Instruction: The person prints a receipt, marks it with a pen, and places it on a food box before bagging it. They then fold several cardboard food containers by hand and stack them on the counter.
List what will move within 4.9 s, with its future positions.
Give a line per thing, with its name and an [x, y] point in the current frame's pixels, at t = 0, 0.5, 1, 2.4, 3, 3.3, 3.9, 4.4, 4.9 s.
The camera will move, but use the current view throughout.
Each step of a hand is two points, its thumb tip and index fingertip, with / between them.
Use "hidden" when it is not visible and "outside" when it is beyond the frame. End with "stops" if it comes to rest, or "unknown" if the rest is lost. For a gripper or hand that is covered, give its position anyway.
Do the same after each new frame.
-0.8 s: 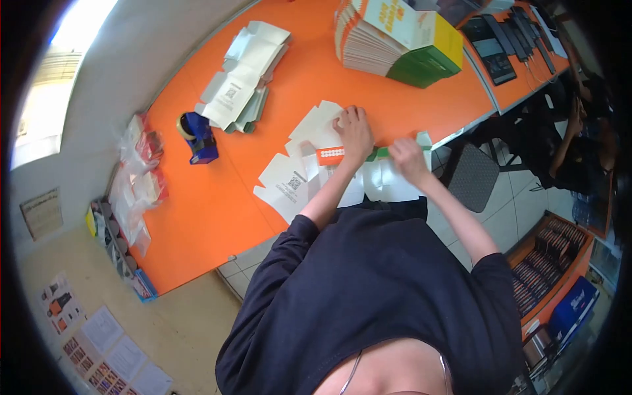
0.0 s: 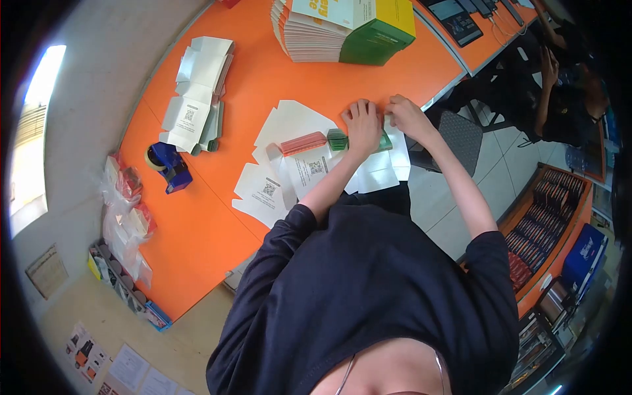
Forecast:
left hand: [378, 115]/[374, 106] [392, 122]/[389, 111] [393, 114]/[394, 109] [288, 145]/[296, 146] [280, 148]/[287, 153] [306, 124]/[302, 117] [319, 130]/[316, 120] [344, 123]/[337, 118] [344, 124]/[337, 119]
right hand: [396, 117]/[388, 111] [399, 147]/[397, 138] [406, 162]/[408, 158] [307, 161]/[299, 151] [314, 163]/[315, 162] [317, 179]/[317, 172] [343, 139]/[339, 135] [361, 163]/[356, 158] [373, 141]/[372, 136]

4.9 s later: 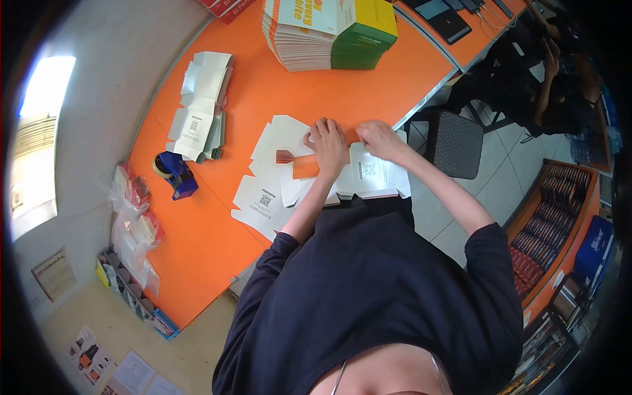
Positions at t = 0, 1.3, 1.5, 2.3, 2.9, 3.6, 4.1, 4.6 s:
bunch of cardboard box blanks with orange and green flaps: [346, 173] [317, 174] [316, 173] [302, 168] [198, 112] stops
flat white cardboard box blank with QR code: [273, 178] [273, 178] [273, 178] [273, 178] [273, 178] [249, 189] [315, 150] [296, 150]
left hand: [339, 127]/[332, 123] [354, 128]/[354, 117] [364, 130]/[360, 119] [315, 120]/[309, 114] [192, 147]/[194, 146] [241, 213]/[235, 211] [327, 190]/[331, 186] [291, 182]/[293, 180]
right hand: [368, 142]/[366, 137] [375, 140]/[374, 137] [378, 147]/[377, 146] [395, 149]/[389, 142] [326, 155]/[322, 147] [285, 144]/[286, 123] [312, 101]/[292, 95] [318, 97]/[303, 88]

